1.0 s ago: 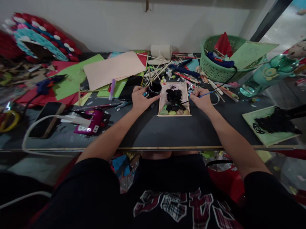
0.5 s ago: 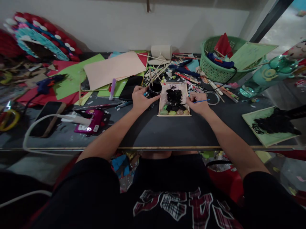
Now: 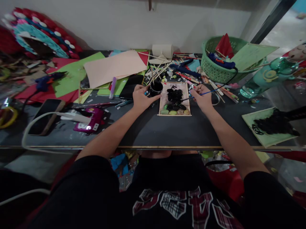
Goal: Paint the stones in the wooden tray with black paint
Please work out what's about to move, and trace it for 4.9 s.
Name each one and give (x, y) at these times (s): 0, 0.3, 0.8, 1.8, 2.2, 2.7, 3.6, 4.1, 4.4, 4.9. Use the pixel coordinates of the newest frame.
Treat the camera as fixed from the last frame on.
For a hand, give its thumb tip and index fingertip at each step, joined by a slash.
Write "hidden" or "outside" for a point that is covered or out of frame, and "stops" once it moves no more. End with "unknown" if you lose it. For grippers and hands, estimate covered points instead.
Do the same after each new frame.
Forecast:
right hand: (188, 89)/(196, 94) (186, 92)/(194, 98) (190, 94)/(196, 98) (191, 93)/(197, 98) (187, 93)/(194, 98) (185, 98)/(193, 102) (187, 98)/(194, 102) (190, 97)/(197, 100) (191, 95)/(199, 98) (188, 96)/(197, 99)

